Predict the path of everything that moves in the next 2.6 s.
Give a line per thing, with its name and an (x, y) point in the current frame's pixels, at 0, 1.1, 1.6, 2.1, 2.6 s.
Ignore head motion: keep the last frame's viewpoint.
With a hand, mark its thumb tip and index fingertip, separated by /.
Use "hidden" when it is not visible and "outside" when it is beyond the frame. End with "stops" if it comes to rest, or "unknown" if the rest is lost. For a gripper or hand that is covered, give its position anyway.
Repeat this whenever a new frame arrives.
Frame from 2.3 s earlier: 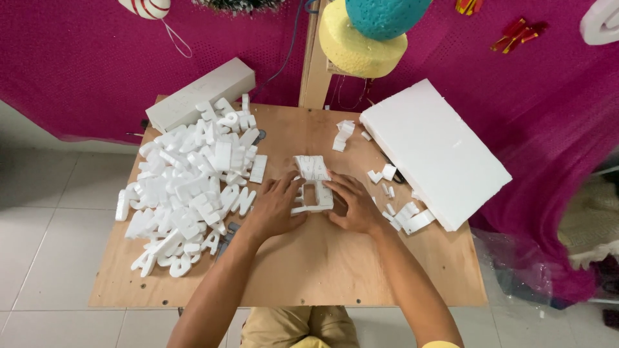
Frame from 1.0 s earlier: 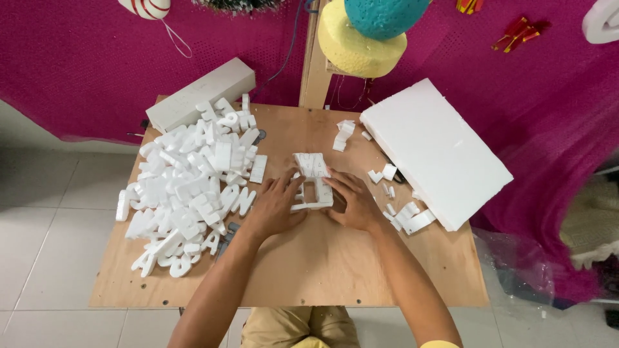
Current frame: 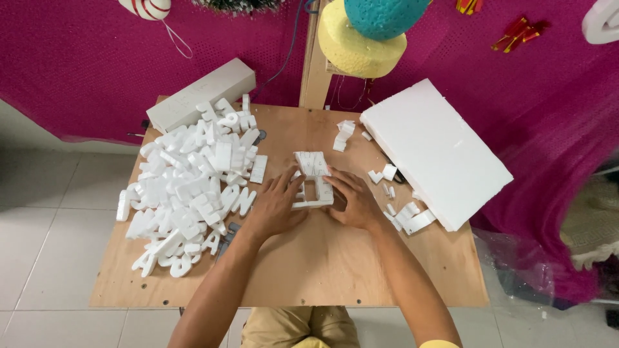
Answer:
left hand: (307, 213)/(303, 179) (315, 210)/(300, 171) (308, 192)/(297, 169) (306, 189)/(298, 169) (301, 185)/(295, 168)

